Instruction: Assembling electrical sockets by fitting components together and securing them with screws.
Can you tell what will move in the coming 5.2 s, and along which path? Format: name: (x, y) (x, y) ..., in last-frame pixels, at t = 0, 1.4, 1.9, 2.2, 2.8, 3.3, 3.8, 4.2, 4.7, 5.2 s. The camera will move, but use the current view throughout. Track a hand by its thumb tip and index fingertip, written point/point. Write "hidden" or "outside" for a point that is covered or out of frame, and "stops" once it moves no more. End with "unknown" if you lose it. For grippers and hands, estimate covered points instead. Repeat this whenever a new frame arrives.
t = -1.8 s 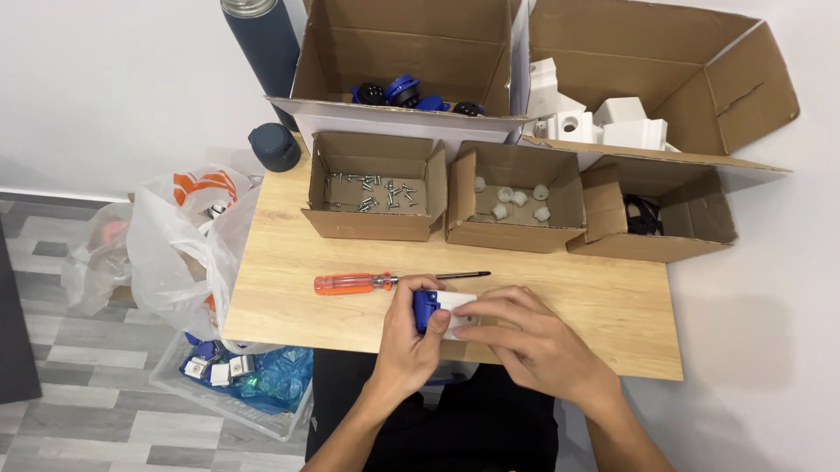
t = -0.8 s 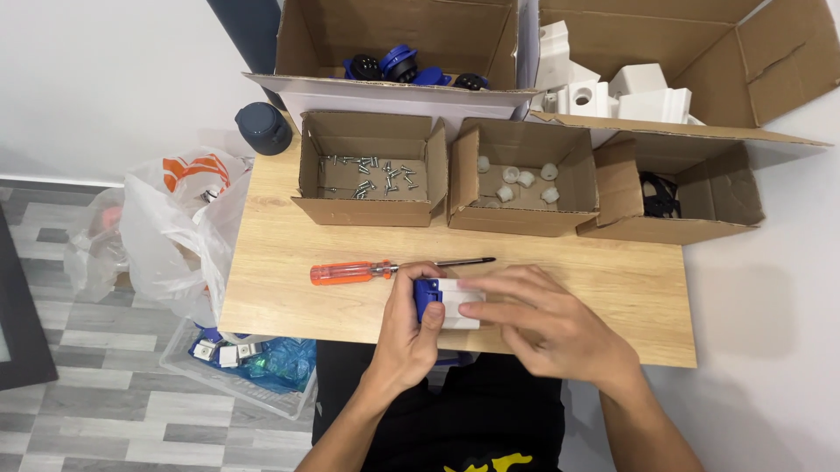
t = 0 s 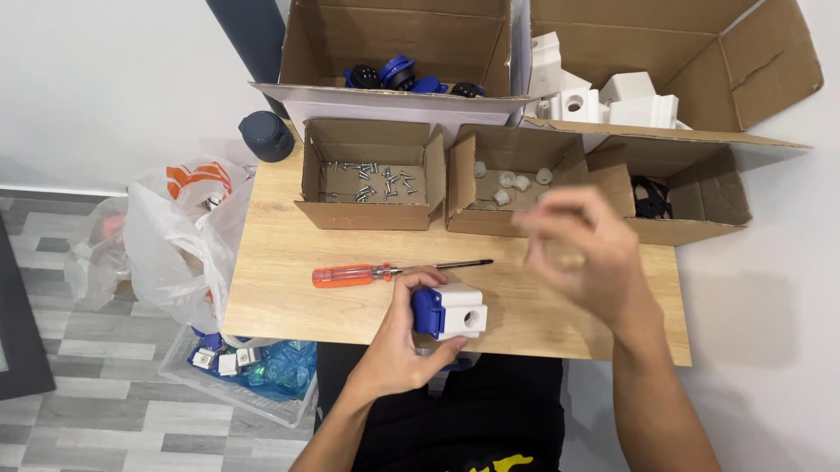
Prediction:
blue and white electrical socket: (449, 312) (354, 299) (378, 298) (378, 299) (378, 300) (379, 297) stops
orange-handled screwdriver: (388, 271) (552, 344) (511, 359) (504, 358) (507, 360) (505, 362) (506, 360) (511, 355) stops
left hand: (461, 337)/(437, 286) (392, 298)/(364, 271) (401, 292)/(396, 275) (398, 293)/(396, 277) (399, 294)/(395, 279) (401, 292)/(398, 280) stops
right hand: (530, 238)/(516, 220) (593, 380)/(613, 353) (544, 389)/(531, 365) (538, 384)/(524, 364) (538, 383)/(526, 364) (535, 388)/(520, 355) (544, 370)/(530, 379) (530, 383)/(537, 360) (547, 374)/(542, 350) (554, 366)/(541, 347)

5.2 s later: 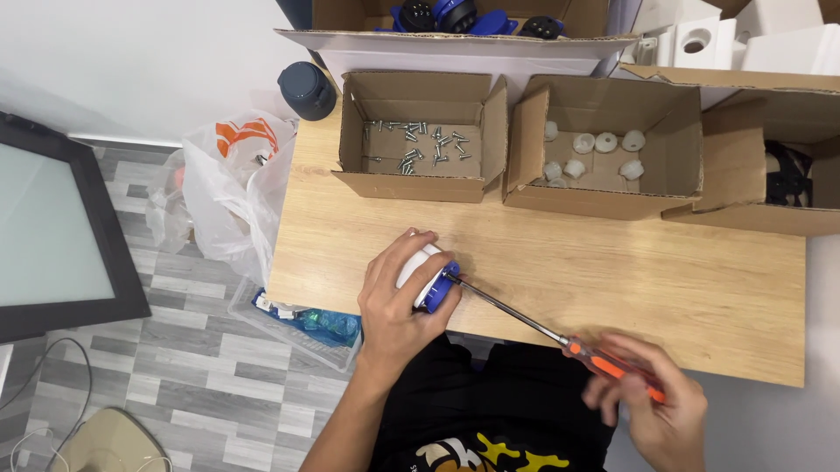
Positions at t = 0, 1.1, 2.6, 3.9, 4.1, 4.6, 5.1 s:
orange-handled screwdriver: (570, 345) (579, 341) (580, 341) (579, 341) (615, 347) (592, 359) (627, 345)
small silver screw: hidden hidden hidden (454, 278) (475, 274) (438, 220) (398, 161)
left hand: (449, 274)/(450, 260) (454, 276)/(450, 262) (452, 276)/(452, 262) (456, 288)/(452, 252) (461, 295)/(451, 249) (453, 316)/(477, 302) (420, 172)/(403, 169)
right hand: (618, 370)/(605, 345) (605, 374)/(612, 365) (607, 376)/(610, 380) (624, 373)/(614, 346) (660, 376)/(651, 351) (642, 389)/(628, 357) (669, 381)/(660, 352)

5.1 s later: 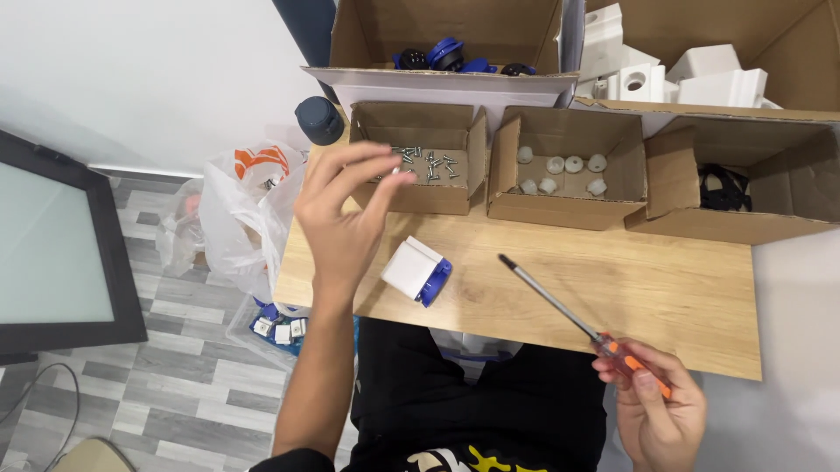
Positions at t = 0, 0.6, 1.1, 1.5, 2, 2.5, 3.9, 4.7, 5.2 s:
orange-handled screwdriver: (602, 342) (555, 361) (545, 360) (546, 365) (546, 355) (546, 353) (549, 351) stops
left hand: (413, 173)/(399, 169) (427, 298)/(437, 256) (433, 300)/(438, 259) (432, 298)/(438, 260) (432, 301)/(443, 273) stops
right hand: (640, 374)/(632, 347) (595, 381)/(590, 364) (587, 381)/(581, 363) (595, 375)/(573, 369) (604, 347)/(555, 351) (570, 382)/(569, 354) (572, 378)/(579, 355) (595, 368)/(580, 349) (584, 372)/(583, 343)

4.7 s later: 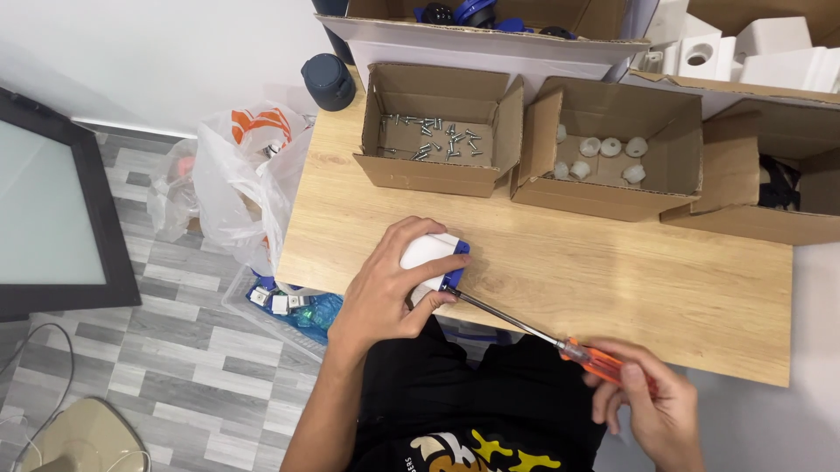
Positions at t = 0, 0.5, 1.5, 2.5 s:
right hand: (617, 367)/(601, 346) (607, 373)/(607, 342) (610, 374)/(620, 360) (612, 366)/(609, 347)

